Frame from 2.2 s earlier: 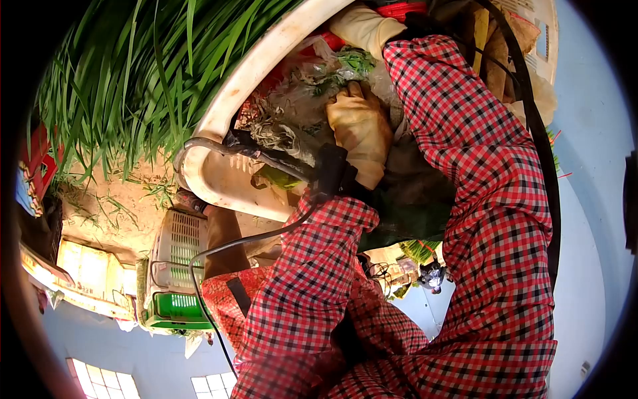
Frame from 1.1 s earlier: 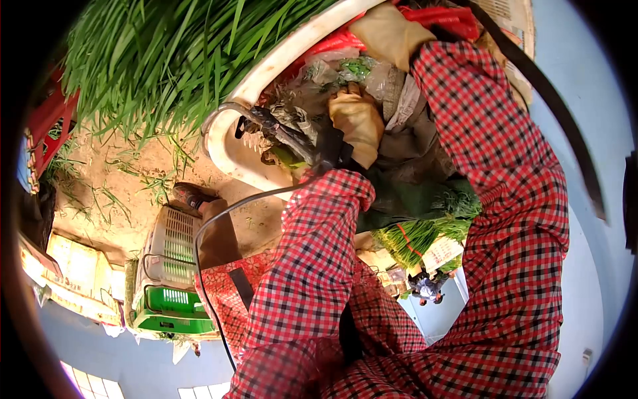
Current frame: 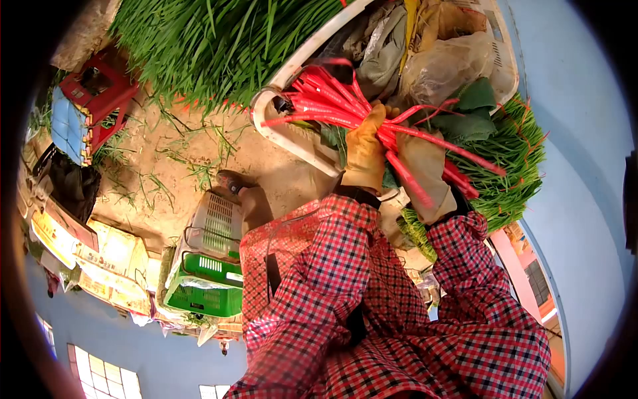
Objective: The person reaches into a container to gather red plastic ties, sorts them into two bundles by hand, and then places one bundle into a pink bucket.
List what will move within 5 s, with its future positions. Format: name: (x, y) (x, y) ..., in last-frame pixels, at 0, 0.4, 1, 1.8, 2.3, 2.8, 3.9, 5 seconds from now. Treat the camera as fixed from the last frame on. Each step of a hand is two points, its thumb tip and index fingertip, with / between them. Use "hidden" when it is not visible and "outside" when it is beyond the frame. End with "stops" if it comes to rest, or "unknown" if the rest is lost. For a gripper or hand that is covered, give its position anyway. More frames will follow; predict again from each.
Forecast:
thick bundle of red plastic ties: (374, 125) (362, 149) (327, 182) (236, 240) (212, 255) (202, 273) (196, 266) (166, 272)
left hand: (378, 108)/(385, 106) (371, 136)/(374, 130) (335, 187)/(346, 164) (241, 237)/(247, 214) (215, 250)/(226, 229) (186, 277)/(211, 238) (183, 242)/(189, 229) (175, 290)/(160, 263)
right hand: (396, 141)/(401, 133) (464, 156)/(465, 130) (358, 41)/(351, 33) (246, 272)/(240, 216) (185, 220)/(197, 211) (176, 238)/(180, 231) (288, 336)/(278, 325) (231, 291)/(200, 256)

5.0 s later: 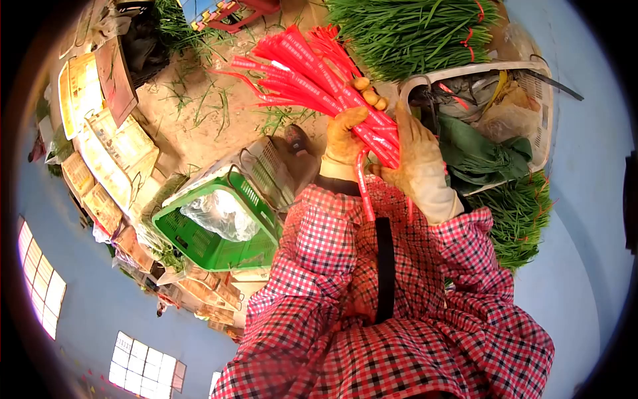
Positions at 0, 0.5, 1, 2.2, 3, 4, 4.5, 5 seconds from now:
thick bundle of red plastic ties: (339, 100) (346, 90) (353, 95) (361, 95) (325, 102) (318, 157) (317, 161) (321, 161)
left hand: (364, 110)/(364, 81) (369, 105)/(378, 62) (373, 102)/(369, 76) (371, 86)/(368, 82) (344, 101)/(343, 92) (328, 169)/(333, 142) (325, 169)/(329, 149) (317, 178)/(330, 144)
right hand: (376, 161)/(400, 105) (396, 138)/(412, 96) (401, 139)/(412, 101) (406, 150)/(417, 114) (364, 174)/(386, 134) (317, 114)/(326, 95) (303, 135)/(307, 116) (316, 122)/(321, 114)

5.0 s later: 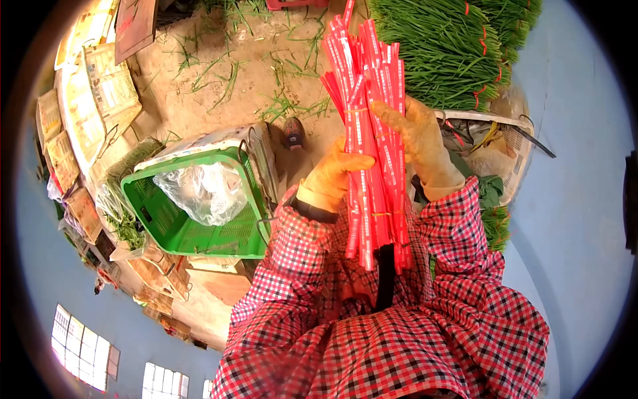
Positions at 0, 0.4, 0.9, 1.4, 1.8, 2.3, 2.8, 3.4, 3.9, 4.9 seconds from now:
thick bundle of red plastic ties: (371, 145) (352, 131) (285, 116) (306, 95) (307, 100) (305, 100) (289, 126) (239, 175) (243, 148) (238, 148)
loose fanned bundle of red plastic ties: (391, 48) (391, 48) (391, 48) (369, 65) (366, 58) (362, 59) (344, 54) (276, 52) (274, 35) (362, 23)
left hand: (371, 158)/(382, 132) (373, 159)/(359, 112) (287, 111)/(294, 101) (313, 105)/(316, 95) (317, 106)/(319, 98) (317, 109)/(317, 98) (297, 125)/(298, 116) (245, 170)/(249, 150) (248, 142)/(251, 127) (239, 137)/(241, 127)
right hand: (379, 107)/(378, 103) (356, 105)/(360, 99) (354, 92)/(359, 88) (380, 83)/(385, 82) (379, 74)/(380, 72) (364, 86)/(373, 87) (357, 90)/(355, 87) (311, 114)/(312, 102) (307, 98)/(309, 89) (372, 100)/(362, 104)

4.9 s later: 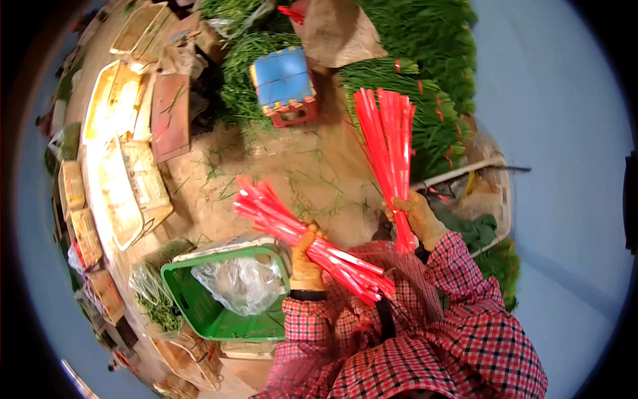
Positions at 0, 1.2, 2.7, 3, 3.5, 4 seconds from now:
thick bundle of red plastic ties: (309, 242) (300, 262) (303, 269) (308, 268) (316, 245) (288, 261)
loose fanned bundle of red plastic ties: (391, 160) (364, 202) (352, 218) (352, 222) (348, 231) (355, 201)
left hand: (309, 235)/(309, 228) (306, 258)/(302, 245) (307, 263)/(304, 248) (320, 263)/(319, 252) (330, 260)/(333, 250) (294, 255)/(290, 237)
right hand: (395, 199)/(388, 203) (375, 242)/(370, 239) (364, 248)/(361, 243) (360, 256)/(359, 255) (351, 267)/(348, 263) (365, 241)/(362, 238)

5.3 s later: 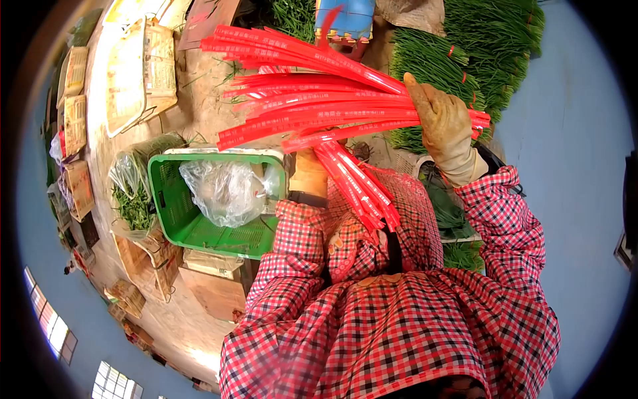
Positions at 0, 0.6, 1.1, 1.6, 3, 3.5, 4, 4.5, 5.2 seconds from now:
thick bundle of red plastic ties: (327, 152) (328, 157) (322, 148) (297, 129) (330, 8) outside (368, 1) (363, 10) outside
loose fanned bundle of red plastic ties: (364, 100) (361, 105) (363, 96) (484, 130) outside outside outside stops
left hand: (308, 132)/(316, 120) (298, 135)/(315, 123) (311, 130)/(323, 120) (291, 112)/(290, 95) outside outside outside/(362, 1) (362, 7)/(359, 11) outside
right hand: (425, 104)/(410, 74) (430, 108)/(405, 79) (434, 110)/(409, 77) (425, 179)/(422, 166) (463, 70)/(464, 68) (443, 28)/(444, 28) (443, 22)/(444, 23) outside outside

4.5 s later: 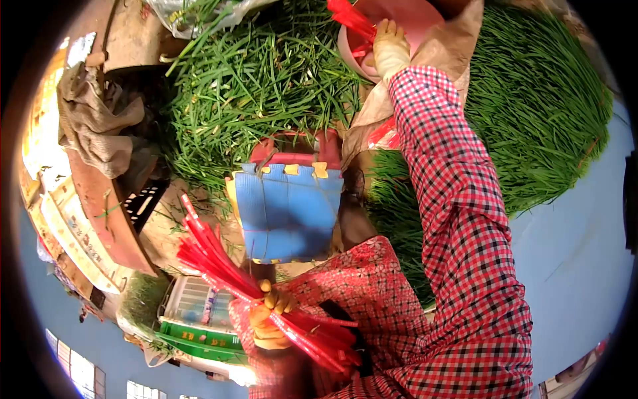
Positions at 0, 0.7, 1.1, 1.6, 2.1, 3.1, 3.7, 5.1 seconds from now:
thick bundle of red plastic ties: (267, 302) (262, 340) (251, 343) (220, 354) (245, 352) (245, 354) (246, 349) (258, 331)
neat banded bundle of red plastic ties: (365, 28) (524, 43) (504, 84) (389, 121) (466, 175) (453, 233) (389, 235) (380, 274)
left hand: (265, 307)/(263, 286) (259, 348)/(260, 319) (252, 354)/(257, 319) (232, 365)/(232, 335) (245, 358)/(246, 321) (244, 361)/(246, 324) (244, 356)/(247, 319) (258, 337)/(269, 299)
right hand: (369, 60)/(388, 21) (521, 30)/(512, 4) (560, 72)/(533, 31) (486, 68)/(449, 12) (538, 122)/(507, 85) (525, 171)/(507, 106) (353, 255)/(348, 249) (355, 288)/(344, 287)

